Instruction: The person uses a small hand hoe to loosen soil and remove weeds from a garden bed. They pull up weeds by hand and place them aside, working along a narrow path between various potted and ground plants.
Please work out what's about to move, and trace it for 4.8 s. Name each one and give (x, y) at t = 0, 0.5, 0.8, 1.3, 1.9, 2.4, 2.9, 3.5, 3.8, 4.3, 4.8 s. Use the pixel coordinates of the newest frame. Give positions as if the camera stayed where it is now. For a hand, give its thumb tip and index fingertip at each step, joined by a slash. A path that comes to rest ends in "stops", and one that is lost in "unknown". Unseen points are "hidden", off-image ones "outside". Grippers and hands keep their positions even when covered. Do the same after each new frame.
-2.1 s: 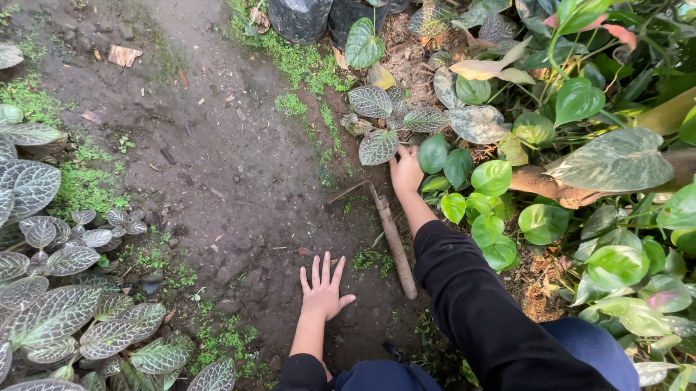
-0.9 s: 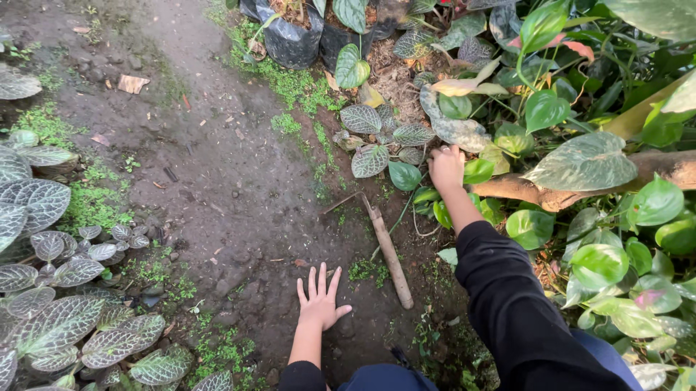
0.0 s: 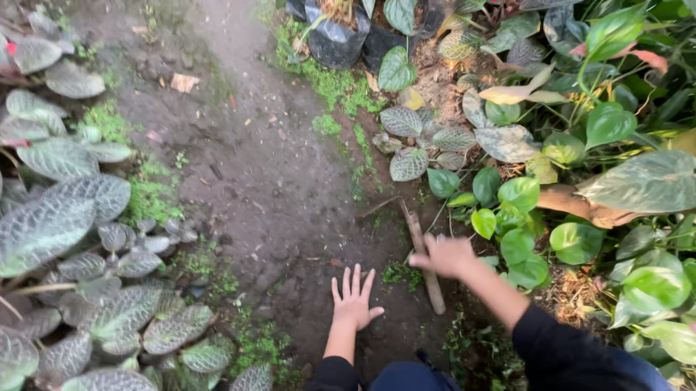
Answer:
small hand hoe with wooden handle: (418, 239) (389, 221) (380, 225) (380, 225) (380, 225) (380, 225) (380, 225) (380, 225) (380, 225) (380, 225) (369, 214)
left hand: (382, 312)/(370, 270) (385, 319)/(373, 279) (378, 314)/(374, 286) (378, 319)/(376, 292) stops
right hand: (413, 262)/(433, 244) (391, 249)/(407, 243) (446, 128)/(446, 120) (442, 129)/(446, 127) (458, 175)/(454, 175) (449, 119)/(455, 118) (498, 291)/(492, 286) (381, 118)/(382, 106) (404, 119)/(402, 113) (464, 285)/(458, 283) (375, 239)/(391, 226)

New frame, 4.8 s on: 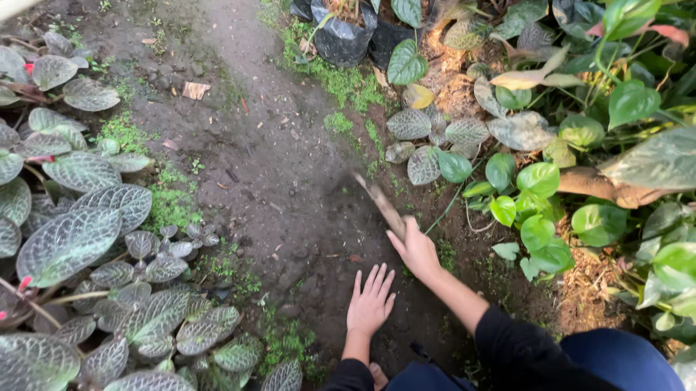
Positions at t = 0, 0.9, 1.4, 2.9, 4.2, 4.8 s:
small hand hoe with wooden handle: (385, 209) (471, 269) (542, 282) outside outside outside
left hand: (394, 295)/(391, 270) (378, 284)/(368, 260) (436, 248)/(444, 234) (448, 368)/(393, 353) outside outside/(599, 388)
right hand: (390, 233)/(405, 219) (478, 301)/(475, 266) (523, 310)/(525, 274) outside/(583, 378) outside outside

